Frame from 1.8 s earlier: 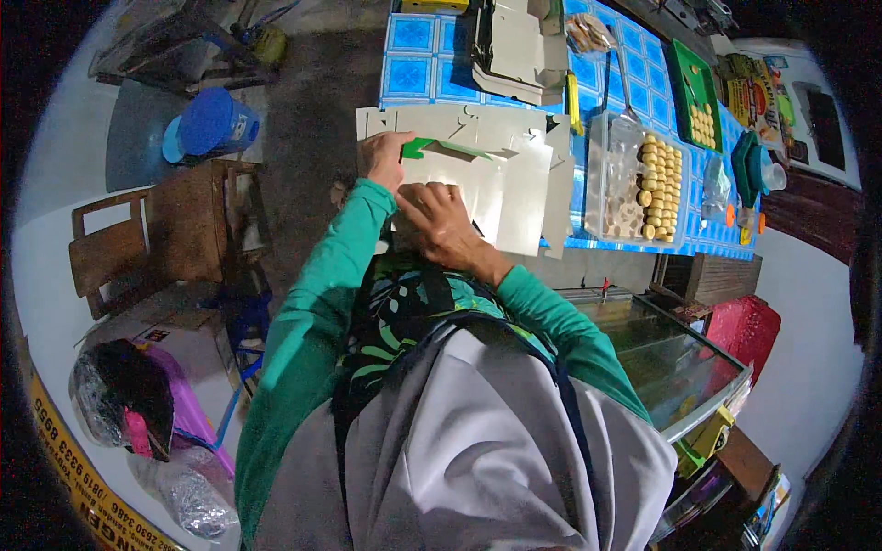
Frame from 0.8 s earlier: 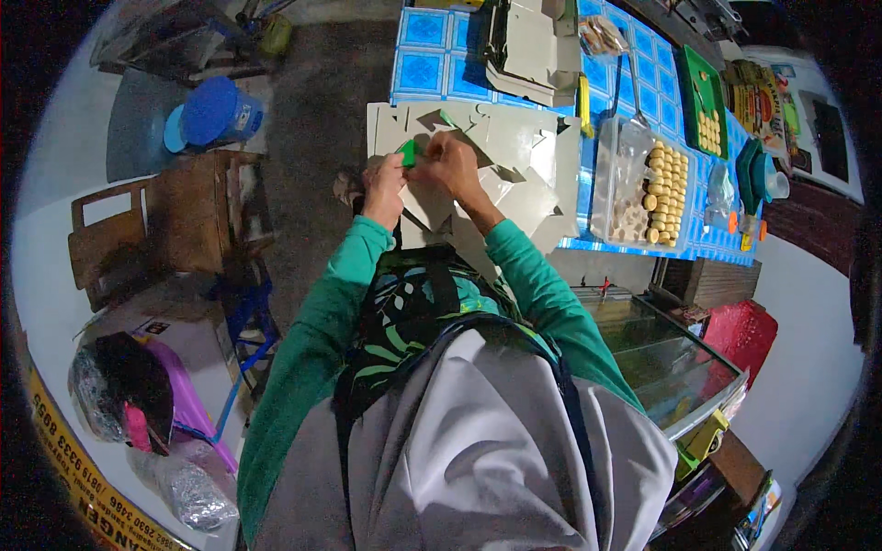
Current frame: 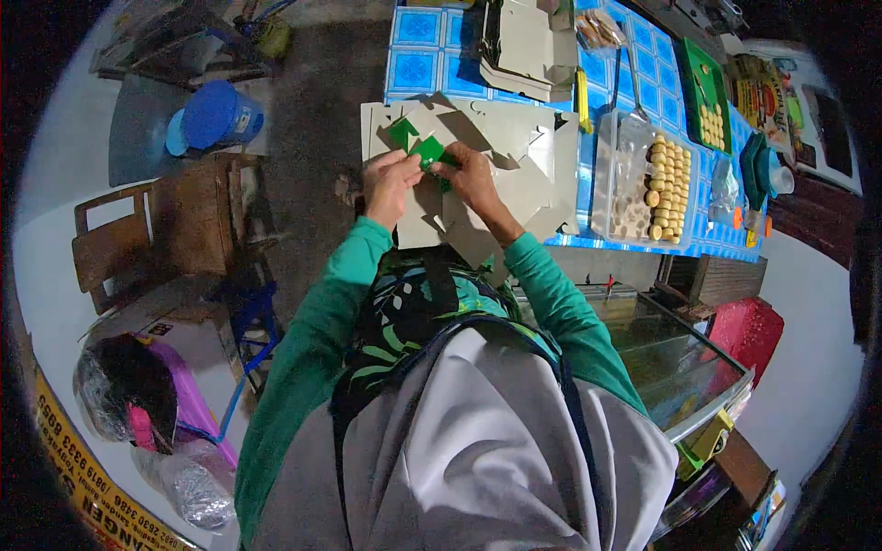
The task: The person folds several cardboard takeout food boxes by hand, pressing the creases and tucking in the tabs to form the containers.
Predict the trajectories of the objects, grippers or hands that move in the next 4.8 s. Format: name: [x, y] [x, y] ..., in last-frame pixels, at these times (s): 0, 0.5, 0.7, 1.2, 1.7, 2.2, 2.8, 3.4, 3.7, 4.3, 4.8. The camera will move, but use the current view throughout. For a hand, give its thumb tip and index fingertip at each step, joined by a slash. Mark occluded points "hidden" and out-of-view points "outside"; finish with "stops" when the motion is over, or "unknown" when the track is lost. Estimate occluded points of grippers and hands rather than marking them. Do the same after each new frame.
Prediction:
cardboard box blank with green and yellow print: [466, 190] [466, 182] [465, 179] [466, 164] [461, 154] [453, 144] [453, 146] [458, 146] [463, 151] [461, 151] [457, 145]
left hand: [413, 157]/[408, 153] [410, 156]/[404, 156] [413, 155]/[403, 155] [430, 159]/[428, 156] [437, 163]/[432, 167] [419, 179]/[423, 172] [431, 162]/[431, 169] [438, 167]/[432, 170] [450, 178]/[445, 181] [447, 179]/[446, 179] [446, 169]/[434, 176]
right hand: [435, 171]/[443, 157] [423, 171]/[452, 123] [443, 191]/[470, 138] [464, 179]/[465, 180] [445, 178]/[468, 154] [464, 194]/[465, 189] [440, 187]/[472, 168] [510, 158]/[527, 145] [504, 171]/[515, 155] [481, 206]/[508, 172] [480, 253]/[475, 226]

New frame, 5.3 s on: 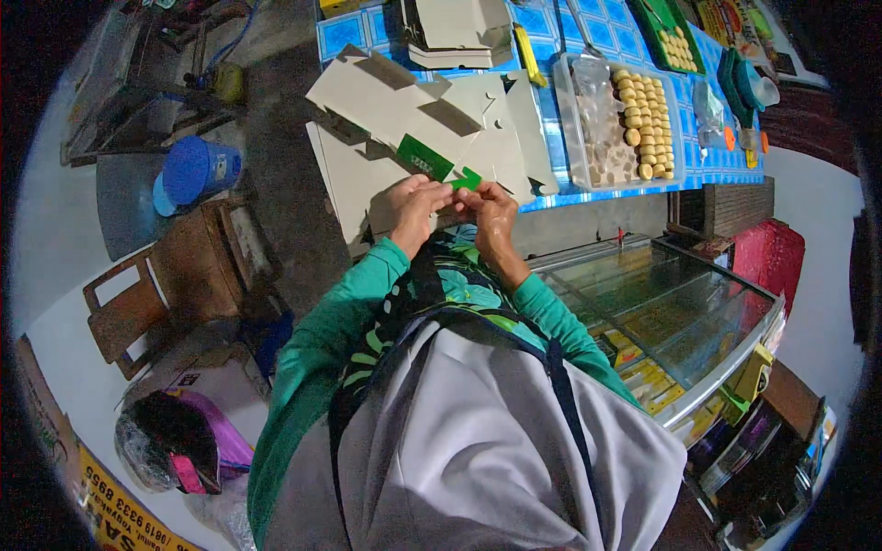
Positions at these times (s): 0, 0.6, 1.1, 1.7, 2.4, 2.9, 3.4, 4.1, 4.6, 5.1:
cardboard box blank with green and yellow print: [420, 128] [428, 134] [427, 133] [427, 128] [428, 124] [465, 6] [449, 2] stops
cardboard box blank with green and yellow print: [365, 172] [365, 172] [365, 172] [365, 172] [365, 172] [365, 172] [365, 172] [436, 154] [432, 158] [427, 161]
left hand: [446, 186]/[437, 182] [431, 196]/[415, 198] [432, 194]/[424, 192] [433, 183]/[423, 187] [430, 182]/[428, 179] [431, 79]/[438, 73] [419, 80]/[419, 78] [373, 190]/[343, 164] [370, 190]/[335, 167] [367, 192]/[337, 170]
right hand: [464, 188]/[468, 190] [494, 165]/[501, 161] [479, 187]/[482, 160] [666, 487]/[665, 523] outside [671, 539]/outside [688, 509]/[711, 512] [512, 154]/[525, 144] [500, 157]/[514, 144] [487, 147]/[495, 127]

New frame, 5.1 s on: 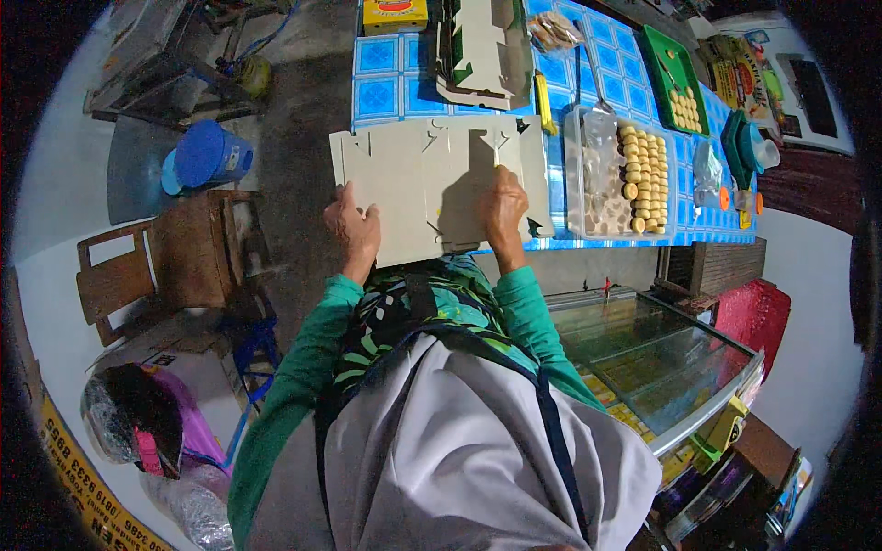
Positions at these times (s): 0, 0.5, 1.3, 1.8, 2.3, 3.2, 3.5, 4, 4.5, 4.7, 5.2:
cardboard box blank with green and yellow print: [434, 190] [431, 189] [434, 186] [422, 185] [418, 186] [428, 182] [474, 178] [429, 193] [422, 197] [424, 209] [426, 212]
left hand: [373, 211]/[349, 185] [375, 212]/[357, 189] [375, 218]/[360, 196] [370, 222]/[360, 199] [392, 216]/[381, 198] [449, 228]/[453, 214] [452, 276]/[474, 262] [382, 291]/[394, 283] [408, 213]/[418, 187] [409, 216]/[415, 194] [405, 215]/[406, 206]
right hand: [492, 185]/[502, 168] [473, 188]/[500, 160] [485, 188]/[493, 151] [395, 224]/[403, 177] [412, 177]/[437, 151] [527, 187]/[503, 183] [550, 193]/[521, 184] [482, 125]/[478, 122] [453, 130]/[451, 121] [443, 153]/[431, 137] [421, 159]/[414, 131]

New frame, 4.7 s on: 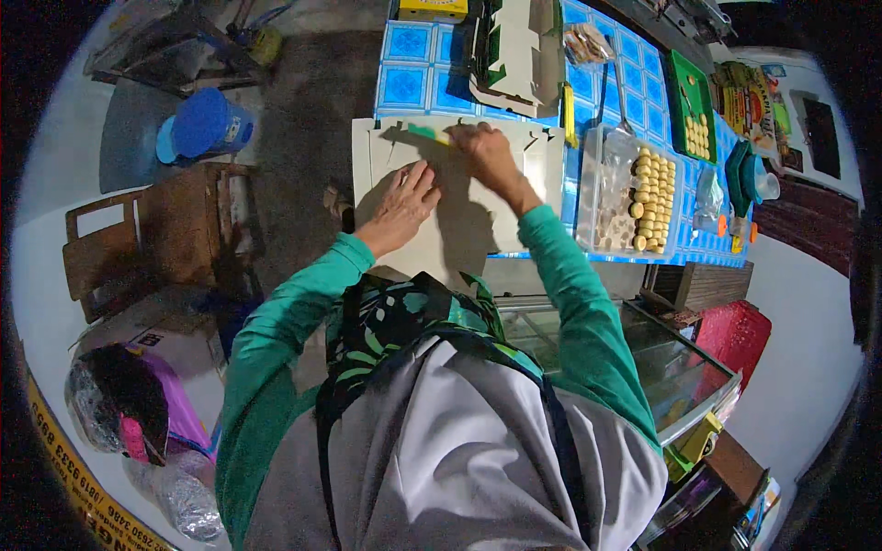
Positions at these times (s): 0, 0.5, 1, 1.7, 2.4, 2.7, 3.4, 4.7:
cardboard box blank with green and yellow print: [438, 204] [440, 207] [441, 202] [439, 207] [437, 218] [436, 217] [438, 215] [467, 177]
left hand: [424, 211]/[434, 189] [421, 210]/[422, 200] [420, 224]/[423, 202] [418, 233]/[422, 208] [385, 272]/[381, 270] [456, 220]/[455, 183] [476, 236]/[480, 196] [395, 172]/[401, 157]
right hand: [466, 151]/[456, 132] [443, 154]/[441, 124] [475, 167]/[476, 140] [471, 145]/[478, 125] [435, 239]/[434, 222] [428, 240]/[428, 218] [425, 252]/[419, 232] [550, 168]/[546, 148]

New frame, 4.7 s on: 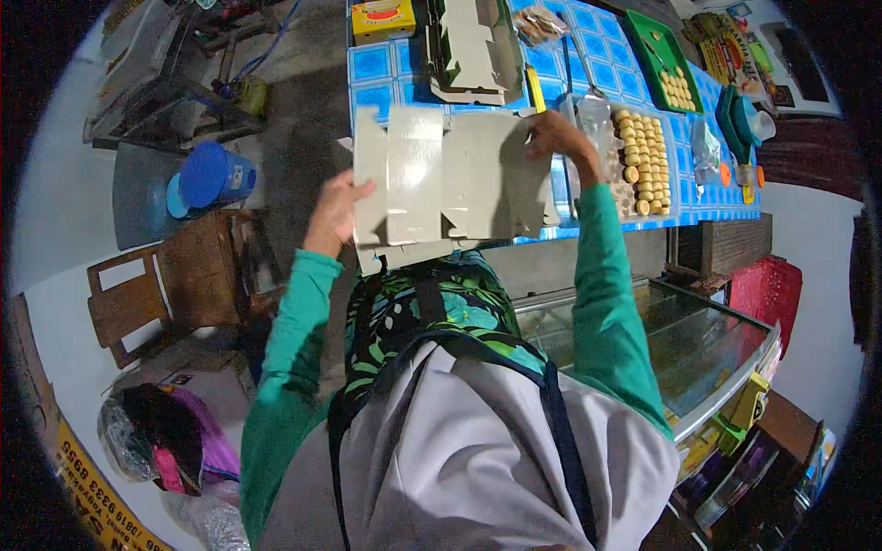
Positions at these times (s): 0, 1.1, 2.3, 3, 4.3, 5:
cardboard box blank with green and yellow print: [448, 176] [445, 193] [442, 192] [445, 202] stops
left hand: [376, 184]/[380, 170] [391, 214]/[388, 200] [388, 192]/[381, 186] [387, 195]/[381, 188] [378, 187]/[383, 183] [372, 175]/[371, 191]
right hand: [527, 150]/[521, 133] [458, 183]/[457, 171] [426, 153]/[407, 128] [418, 197]/[408, 169] [402, 182]/[395, 166] [422, 173]/[403, 160]

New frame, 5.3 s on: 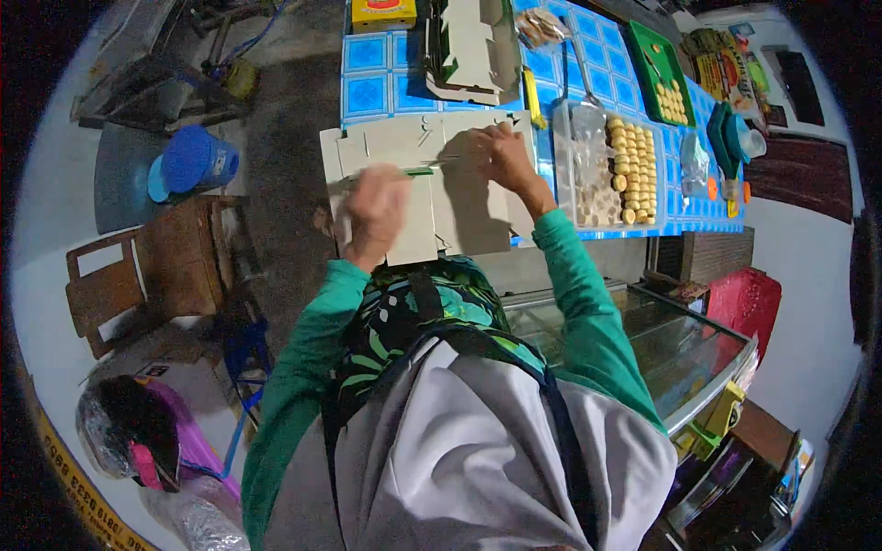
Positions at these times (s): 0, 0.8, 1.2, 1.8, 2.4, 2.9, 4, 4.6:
cardboard box blank with green and yellow print: [438, 196] [444, 207] [438, 205] [435, 209] [438, 207] [443, 205] [432, 161] [432, 171]
left hand: [403, 183]/[398, 179] [446, 198]/[462, 166] [448, 201]/[452, 174] [457, 195]/[478, 175] [458, 196]/[486, 169] [484, 163]/[487, 145] [428, 190]/[432, 166] [428, 201]/[431, 141]
right hand: [484, 160]/[474, 135] [475, 193]/[478, 170] [489, 185]/[489, 175] [508, 193]/[505, 176] [517, 197]/[514, 173] [541, 255]/[545, 246] [461, 116]/[459, 102] [439, 176]/[441, 154]

